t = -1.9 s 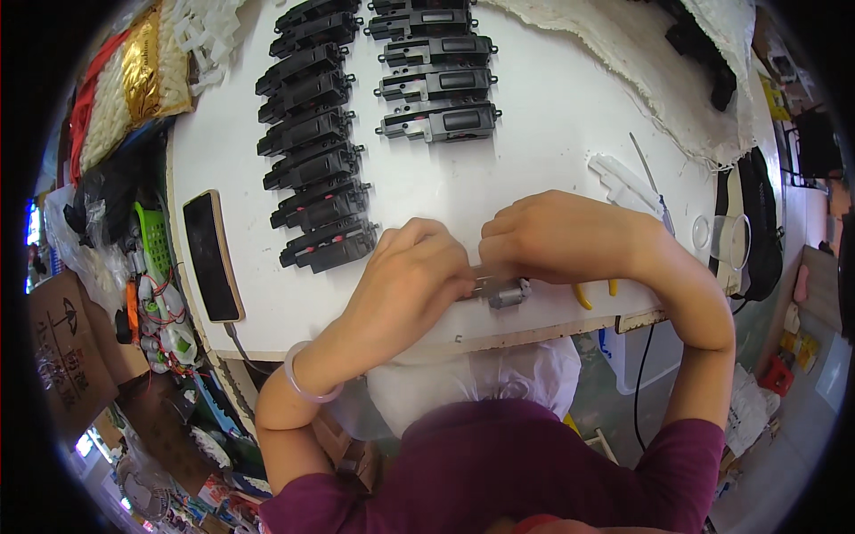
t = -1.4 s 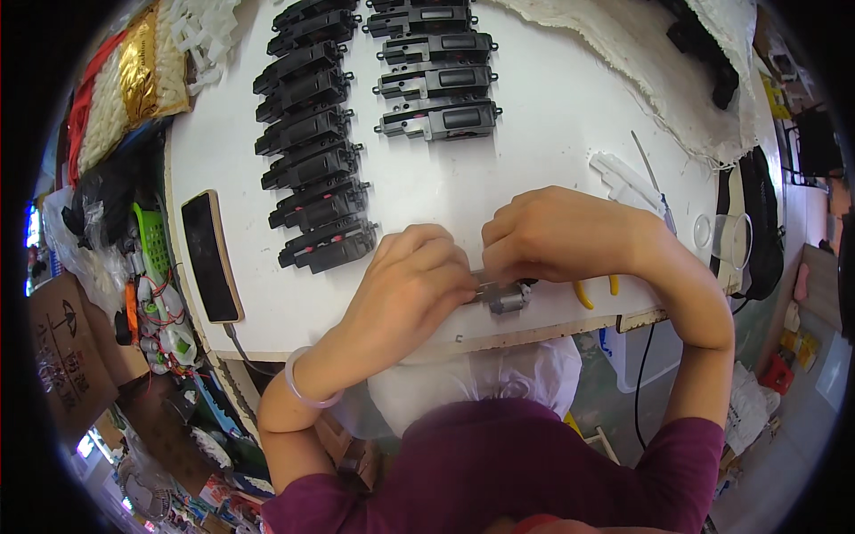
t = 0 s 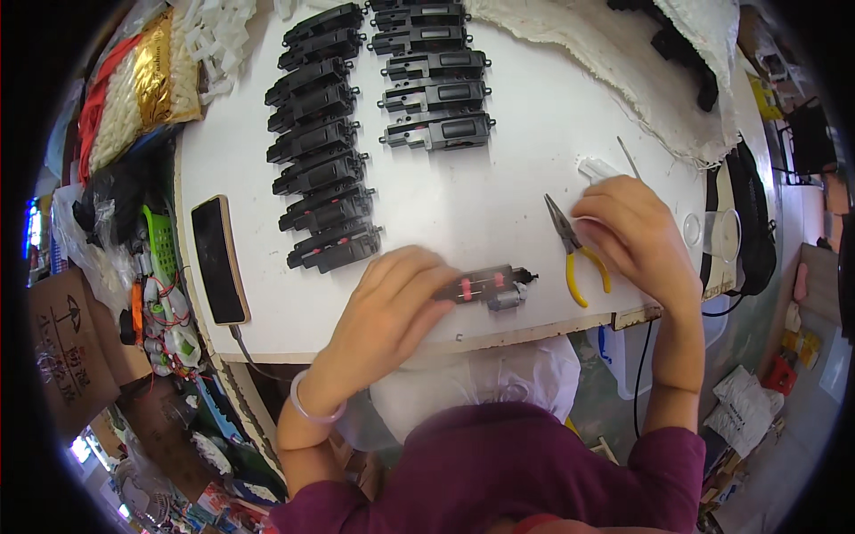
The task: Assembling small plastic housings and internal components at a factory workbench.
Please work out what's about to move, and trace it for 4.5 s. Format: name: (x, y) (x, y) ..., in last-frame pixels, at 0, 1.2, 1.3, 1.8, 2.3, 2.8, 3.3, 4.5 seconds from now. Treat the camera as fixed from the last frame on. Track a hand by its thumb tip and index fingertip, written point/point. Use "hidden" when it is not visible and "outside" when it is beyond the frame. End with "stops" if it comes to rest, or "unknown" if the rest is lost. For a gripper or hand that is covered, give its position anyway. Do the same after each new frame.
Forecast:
black gearbox base with motor and pink gears: (486, 287) (487, 287) (487, 288) (489, 290) (495, 279) (499, 264) (485, 289) (412, 315)
translucent plastic cover: (604, 178) (488, 289) (488, 290) (489, 292) (495, 281) (501, 258) (497, 298) (421, 335)
left hand: (443, 310)/(450, 284) (457, 303)/(464, 271) (456, 305)/(465, 275) (458, 306)/(474, 288) (457, 297)/(473, 276) (473, 275)/(481, 249) (462, 292)/(464, 256) (370, 339)/(372, 307)
right hand: (584, 238)/(582, 222) (523, 305)/(513, 274) (526, 307)/(521, 274) (531, 306)/(525, 286) (531, 294)/(519, 282) (528, 279)/(529, 250) (524, 309)/(512, 280) (444, 335)/(428, 310)

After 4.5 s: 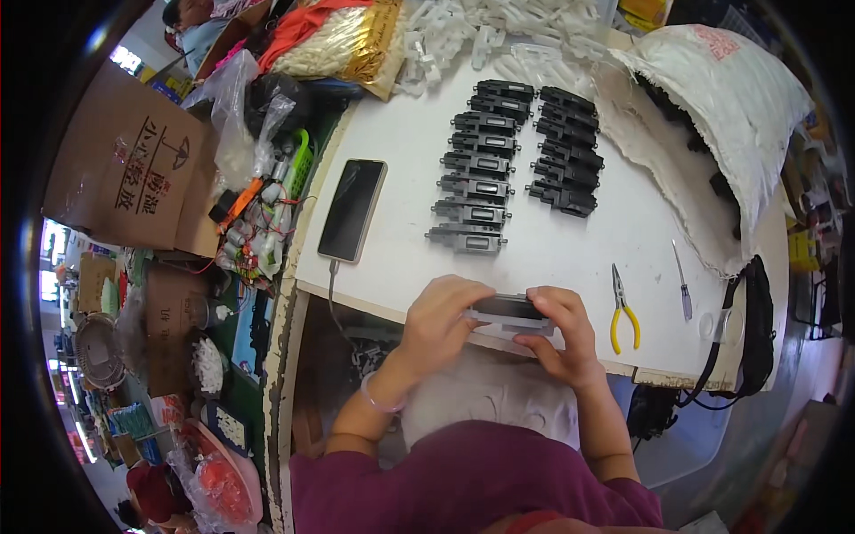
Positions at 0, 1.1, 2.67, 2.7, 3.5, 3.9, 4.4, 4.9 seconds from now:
black gearbox base with motor and pink gears: hidden hidden hidden hidden (522, 307) (556, 320) (558, 308) (558, 310)
black plastic housing cover: (466, 239) (466, 239) (466, 239) (466, 239) (521, 298) (556, 311) (611, 299) (747, 475)
left hand: (463, 318)/(484, 289) (471, 336)/(474, 308) (414, 353)/(431, 346) (428, 334)/(440, 322) (496, 304)/(498, 280) (529, 316)/(532, 293) (520, 313)/(524, 295) (508, 324)/(518, 297)
right hand: (517, 338)/(535, 296) (534, 331)/(526, 303) (587, 235)/(590, 207) (587, 232)/(589, 204) (551, 331)/(554, 305) (576, 339)/(584, 317) (619, 327)/(619, 308) (732, 483)/(737, 477)

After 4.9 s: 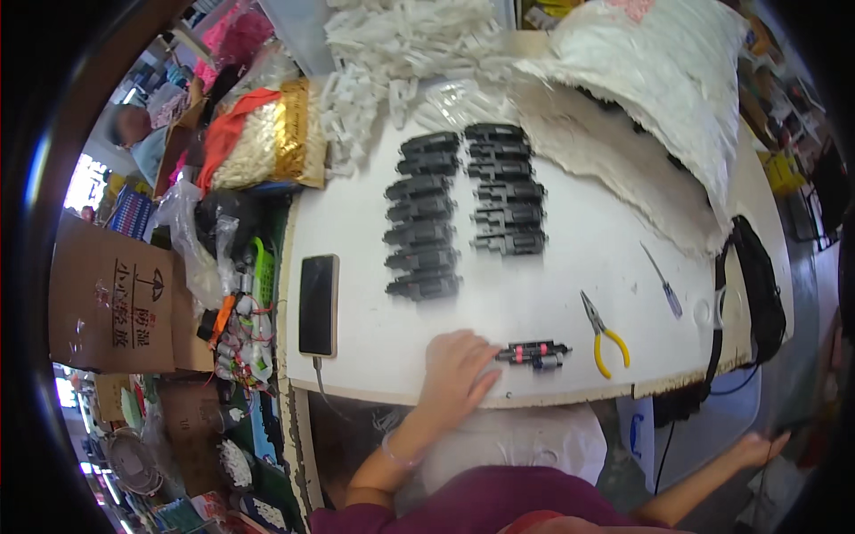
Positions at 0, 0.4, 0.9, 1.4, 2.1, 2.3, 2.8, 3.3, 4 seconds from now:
translucent plastic cover: hidden hidden (344, 147) (512, 277) (482, 244) (449, 273) (452, 329) (486, 350) (449, 295)
left hand: (490, 375)/(491, 350) (380, 195)/(380, 166) (346, 162)/(330, 146) (498, 310)/(508, 289) (466, 279)/(475, 243) (437, 298)/(430, 261) (421, 294)/(438, 253) (454, 304)/(479, 269) (436, 327)/(427, 291)
right hand: (778, 440)/(782, 431) (778, 409)/(789, 405) (796, 368)/(805, 349) (494, 384)/(467, 376) (469, 346)/(426, 332) (495, 293)/(485, 244) (503, 342)/(484, 326) (506, 321)/(485, 311) (498, 314)/(467, 303)

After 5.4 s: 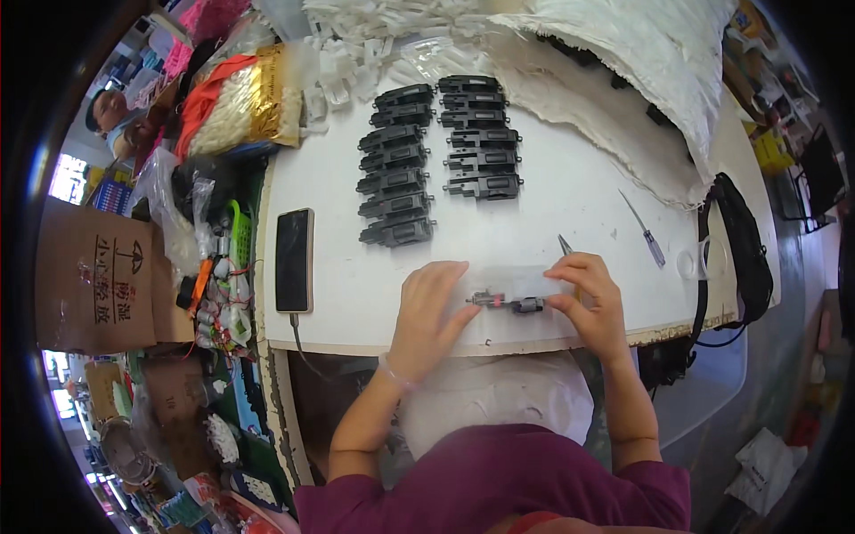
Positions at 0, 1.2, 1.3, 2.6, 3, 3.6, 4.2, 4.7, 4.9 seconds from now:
black gearbox base with motor and pink gears: (508, 303) (517, 305) (516, 306) (514, 304) (519, 299) (473, 295) (489, 346) (453, 348) (358, 398)
translucent plastic cover: (508, 282) (517, 304) (516, 305) (514, 304) (521, 296) (480, 277) (496, 331) (450, 339) (359, 393)
left hand: (468, 309)/(461, 263) (483, 319)/(500, 301) (482, 321)/(500, 302) (476, 322)/(492, 303) (495, 311)/(508, 288) (460, 307)/(450, 287) (465, 348)/(465, 327) (437, 349)/(445, 311) (344, 387)/(361, 368)
right hand: (548, 302)/(552, 275) (545, 318)/(533, 306) (546, 319)/(533, 308) (537, 316)/(533, 297) (537, 316)/(536, 285) (504, 296)/(508, 253) (499, 368)/(499, 312) (488, 372)/(465, 368) (492, 374)/(476, 365)

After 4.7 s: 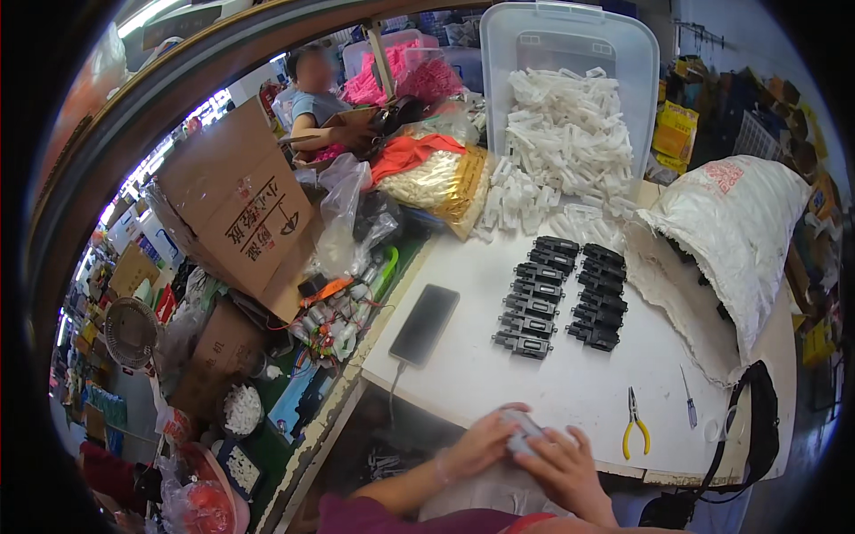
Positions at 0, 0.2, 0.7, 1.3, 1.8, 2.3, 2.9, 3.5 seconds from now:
black gearbox base with motor and pink gears: (522, 437) (419, 445) (369, 466) (372, 477) hidden hidden hidden hidden
translucent plastic cover: (522, 430) (421, 442) (364, 465) (373, 474) hidden hidden hidden hidden
black gearbox base with motor and pink gears: hidden hidden hidden hidden hidden hidden (527, 373) (579, 417)
black plastic housing cover: (522, 343) (522, 343) (522, 343) (522, 343) (522, 343) (519, 344) (527, 370) (579, 410)
left hand: (512, 431)/(528, 408) (414, 431)/(432, 424) (353, 448)/(373, 449) (380, 463)/(376, 469) (431, 473)/(446, 457) (497, 354)/(503, 324) (505, 379)/(516, 357) (552, 417)/(574, 391)
right hand: (533, 469)/(525, 454) (539, 468)/(537, 453) (561, 458)/(560, 449) (550, 458)/(551, 450) (548, 449)/(549, 441) (610, 372)/(613, 353) (551, 385)/(545, 362) (594, 436)/(598, 411)

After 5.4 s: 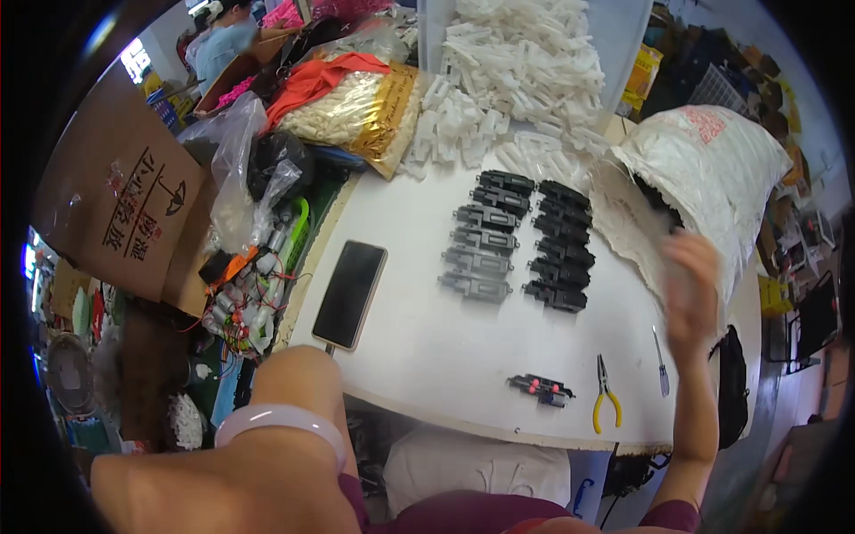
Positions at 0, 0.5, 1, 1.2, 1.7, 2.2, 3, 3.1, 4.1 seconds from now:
black gearbox base with motor and pink gears: (541, 388) (541, 388) (541, 388) (541, 388) (551, 392) (541, 394) (527, 425) (527, 428) (445, 443)
translucent plastic cover: hidden hidden (516, 259) (563, 343) (549, 398) (539, 398) (540, 417) (540, 419) (449, 436)
right hand: (661, 278)/(669, 249) (446, 163)/(439, 154) (564, 280)/(553, 264) (595, 355)/(583, 337) (562, 413)/(572, 391) (560, 414)/(556, 396) (528, 445)/(558, 394) (529, 447)/(560, 396) (541, 441)/(550, 431)

